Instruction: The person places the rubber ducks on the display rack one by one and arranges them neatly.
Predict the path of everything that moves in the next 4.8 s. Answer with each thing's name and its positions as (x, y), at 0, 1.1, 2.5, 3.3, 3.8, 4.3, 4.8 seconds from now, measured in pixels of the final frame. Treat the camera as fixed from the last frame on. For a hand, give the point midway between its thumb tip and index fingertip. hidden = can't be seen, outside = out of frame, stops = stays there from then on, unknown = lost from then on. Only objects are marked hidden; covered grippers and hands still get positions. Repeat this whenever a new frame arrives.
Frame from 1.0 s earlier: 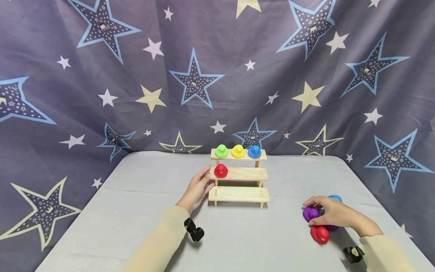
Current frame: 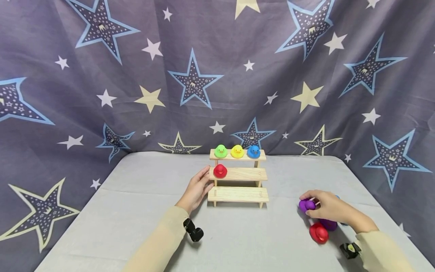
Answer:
purple rubber duck: (307, 206) (268, 180) (239, 172) stops
right hand: (297, 206) (260, 181) (232, 170) (231, 170) (239, 170) unknown

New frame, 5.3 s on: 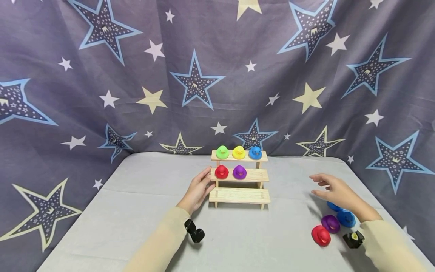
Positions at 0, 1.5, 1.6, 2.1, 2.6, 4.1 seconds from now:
blue rubber duck: (334, 206) (333, 200) (333, 200) (334, 197) (323, 188) (268, 174)
right hand: (304, 184) (324, 197) (325, 197) (324, 194) (313, 188) (262, 175)

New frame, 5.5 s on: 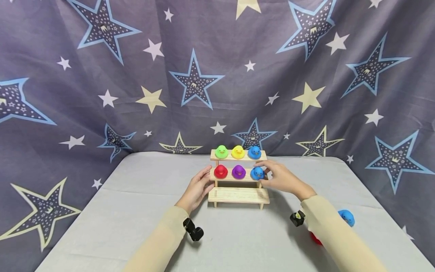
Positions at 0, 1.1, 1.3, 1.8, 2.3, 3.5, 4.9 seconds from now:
red rubber duck: (315, 238) (315, 238) (315, 238) (315, 238) (319, 234) (319, 228) (286, 206)
right hand: (253, 173) (274, 187) (281, 196) (298, 217) (307, 235) (306, 231) (275, 209)

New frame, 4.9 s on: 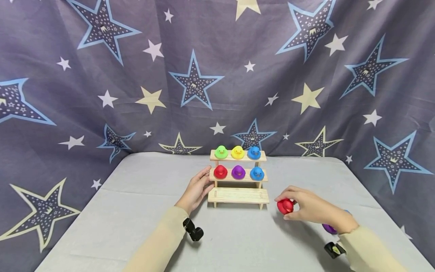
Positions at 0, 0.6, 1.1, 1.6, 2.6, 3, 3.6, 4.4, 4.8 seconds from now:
red rubber duck: (285, 206) (251, 196) (233, 194) (224, 193) (221, 193) stops
right hand: (274, 209) (242, 198) (225, 195) (216, 193) (213, 193) (217, 192) (232, 194) (268, 198) (292, 204)

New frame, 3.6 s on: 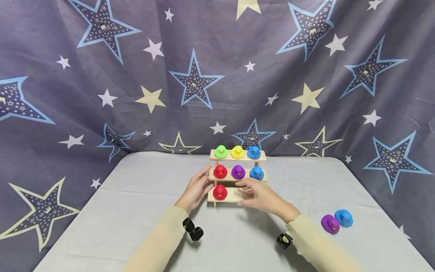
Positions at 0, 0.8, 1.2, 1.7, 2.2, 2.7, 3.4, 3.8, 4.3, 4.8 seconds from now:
purple rubber duck: (330, 224) (330, 224) (330, 224) (330, 224) (329, 222) (329, 223) (322, 219) (307, 213) (286, 206) (269, 201)
right hand: (232, 194) (268, 198) (292, 204) (310, 214) (316, 221) (320, 225) (311, 219) (297, 213) (276, 206) (260, 201)

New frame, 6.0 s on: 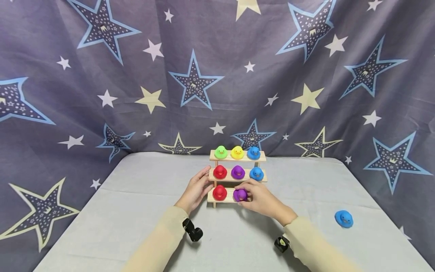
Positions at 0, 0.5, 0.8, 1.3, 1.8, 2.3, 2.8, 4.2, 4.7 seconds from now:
right hand: (233, 195) (231, 195) (231, 194) (231, 194) (241, 195) (261, 194) (288, 195) (332, 212) (332, 216)

